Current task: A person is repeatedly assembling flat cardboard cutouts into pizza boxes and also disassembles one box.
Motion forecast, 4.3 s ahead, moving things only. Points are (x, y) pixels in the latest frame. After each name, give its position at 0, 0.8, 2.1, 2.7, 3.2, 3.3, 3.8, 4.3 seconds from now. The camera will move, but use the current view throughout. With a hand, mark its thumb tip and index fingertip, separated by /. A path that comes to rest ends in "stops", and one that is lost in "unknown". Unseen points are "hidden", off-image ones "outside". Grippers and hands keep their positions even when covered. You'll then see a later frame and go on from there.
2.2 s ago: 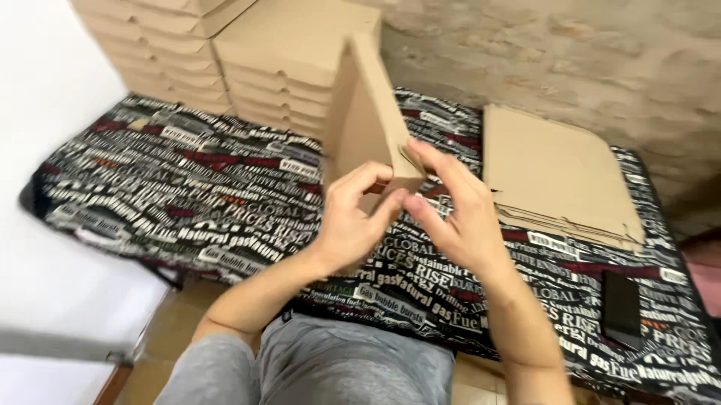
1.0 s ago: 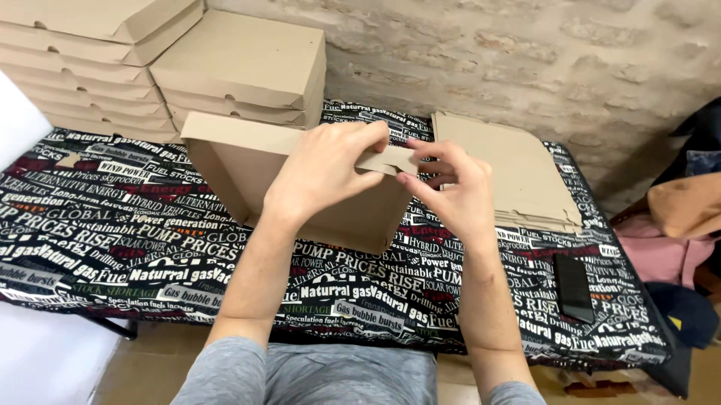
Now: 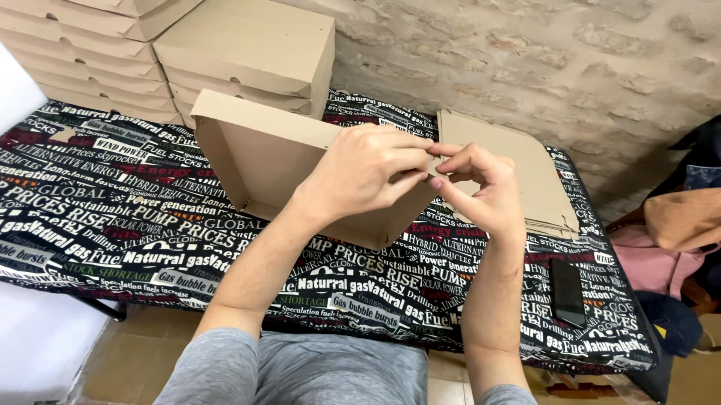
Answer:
brown cardboard pizza box tray: (310, 171) (309, 171) (299, 163) (298, 157) (371, 148) (364, 150) (332, 168) (299, 160)
black smartphone: (567, 292) (567, 292) (562, 271) (561, 268) (566, 277) stops
left hand: (428, 173)/(425, 172) (413, 174)/(409, 167) (390, 152)/(405, 146) (383, 127)/(409, 124) (301, 85)/(326, 37) (282, 82)/(310, 46) (277, 114)/(312, 79) (401, 153)/(413, 141)
right hand: (431, 181)/(441, 172) (436, 183)/(442, 173) (541, 264)/(586, 258) (542, 259)/(575, 255) (472, 200)/(507, 143) (471, 169)/(480, 134) (414, 145)/(434, 133) (413, 149)/(425, 142)

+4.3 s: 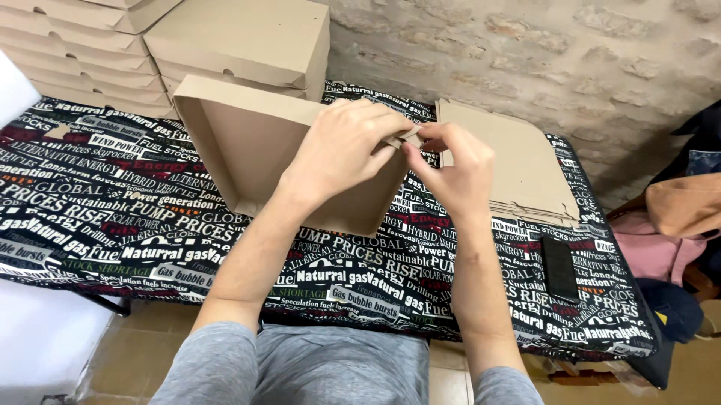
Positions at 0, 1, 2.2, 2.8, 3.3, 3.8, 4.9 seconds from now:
brown cardboard pizza box tray: (293, 155) (299, 158) (336, 152) (332, 157) (342, 126) (290, 152) (301, 144)
left hand: (396, 146)/(407, 134) (420, 152)/(423, 146) (224, 68)/outside (335, 119)/(368, 94) (233, 65)/outside (389, 140)/(404, 114) (407, 125)/(397, 128)
right hand: (408, 142)/(420, 135) (421, 151)/(425, 150) (450, 126)/(462, 123) (431, 159)/(444, 126) (461, 134)/(468, 118) (414, 149)/(422, 133) (426, 133)/(421, 129)

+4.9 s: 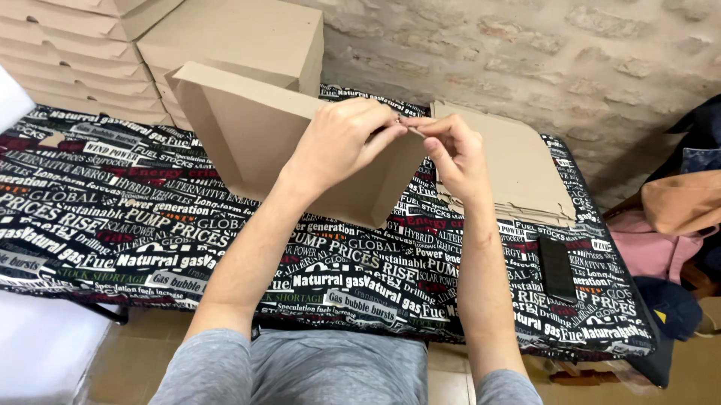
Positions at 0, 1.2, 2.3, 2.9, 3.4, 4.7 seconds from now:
brown cardboard pizza box tray: (295, 149) (295, 144) (457, 160) (495, 146) (491, 153) (492, 158)
left hand: (401, 129)/(391, 132) (413, 152)/(413, 151) (372, 157)/(403, 151) (357, 122)/(376, 121) (357, 120)/(374, 119) (272, 83)/(238, 43)
right hand: (419, 136)/(415, 132) (407, 156)/(415, 137) (500, 149)/(472, 140) (511, 197)/(494, 173) (516, 201)/(495, 178) (450, 194)/(444, 183)

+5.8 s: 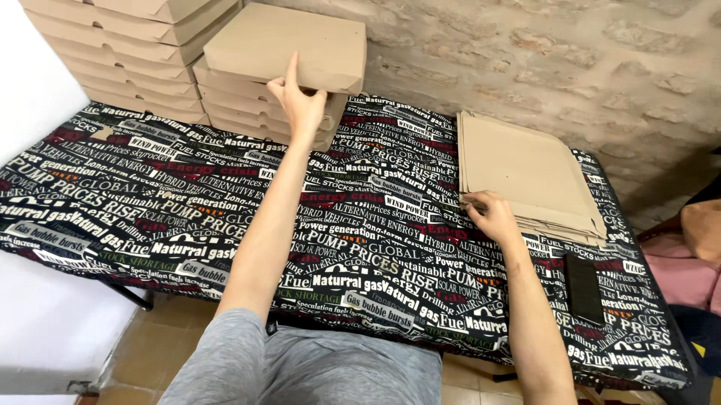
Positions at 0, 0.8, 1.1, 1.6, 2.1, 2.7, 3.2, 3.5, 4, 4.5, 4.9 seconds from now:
brown cardboard pizza box lid with thumb notch: (288, 47) (290, 75) (201, 187) (205, 181) (202, 162) (316, 108) (405, 146) (358, 163) (359, 164) (368, 159) (366, 157)
brown cardboard pizza box base: hidden (273, 123) (197, 209) (201, 208) (213, 218) stops
left hand: (320, 95)/(293, 52) (254, 105)/(238, 56) (196, 229)/(177, 215) (238, 230)/(213, 197) (212, 189)/(206, 163) (368, 110)/(364, 120) (409, 127)/(448, 116) (433, 158)/(460, 145) (436, 169)/(442, 157) (448, 171)/(443, 164) (419, 158)/(441, 149)
right hand: (467, 206)/(461, 197) (463, 205)/(459, 195) (459, 207)/(455, 196) (458, 209)/(455, 198) (458, 209)/(454, 199) (433, 196)/(476, 144) (497, 173)/(516, 166) (449, 171)/(468, 163) (452, 165)/(471, 165) (484, 167)/(489, 158) (472, 173)/(476, 173)

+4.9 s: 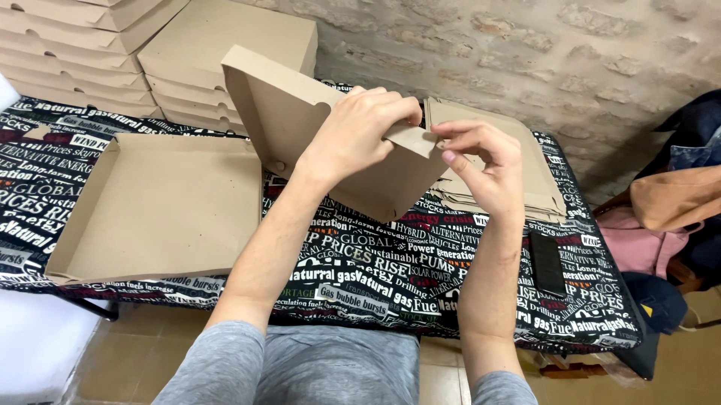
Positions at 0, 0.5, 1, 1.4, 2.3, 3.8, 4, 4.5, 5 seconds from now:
brown cardboard pizza box lid with thumb notch: (329, 137) (375, 120) (397, 117) (351, 149) (323, 138) (364, 138) (353, 143) (315, 132) (311, 129)
left hand: (385, 139)/(407, 127) (348, 79)/(370, 54) (335, 49)/(330, 34) (384, 103)/(398, 92) (406, 133)/(409, 117) (287, 49)/(274, 18) (291, 75)/(307, 30) (408, 138)/(408, 117) (407, 144)/(405, 120)
right hand: (439, 151)/(443, 150) (461, 153)/(476, 117) (501, 126)/(495, 117) (458, 142)/(462, 123) (433, 130)/(441, 129) (467, 134)/(488, 124) (438, 145)/(463, 129) (432, 153)/(443, 139) (433, 144)/(440, 141)

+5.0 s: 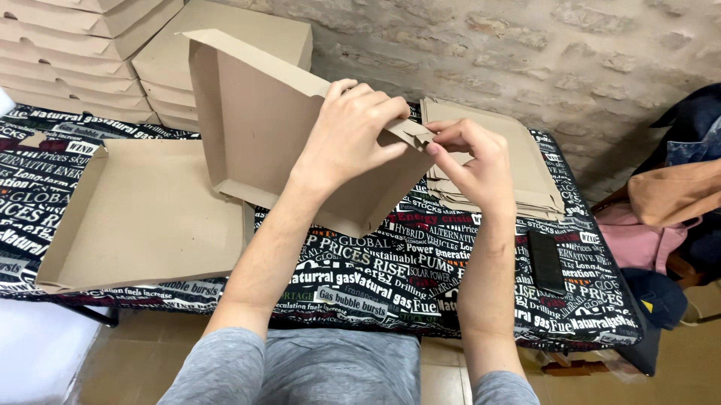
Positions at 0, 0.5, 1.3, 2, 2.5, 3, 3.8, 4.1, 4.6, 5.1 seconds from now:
brown cardboard pizza box lid with thumb notch: (306, 133) (307, 135) (288, 130) (349, 99) (325, 132) (321, 132) (323, 133) (322, 131) (334, 131) (362, 106)
left hand: (402, 145)/(400, 121) (419, 143)/(413, 135) (347, 101)/(385, 82) (235, 24)/(218, 14) (351, 111)/(387, 83) (407, 130)/(416, 118) (418, 136)/(416, 124) (418, 136)/(418, 129) (362, 107)/(398, 91) (266, 32)/(254, 40)
right hand: (429, 145)/(435, 141) (442, 134)/(444, 132) (459, 157)/(473, 121) (469, 128)/(464, 107) (427, 139)/(432, 122) (422, 140)/(436, 129) (440, 129)/(441, 128) (439, 139)/(441, 136) (431, 150)/(445, 112) (496, 114)/(501, 112)

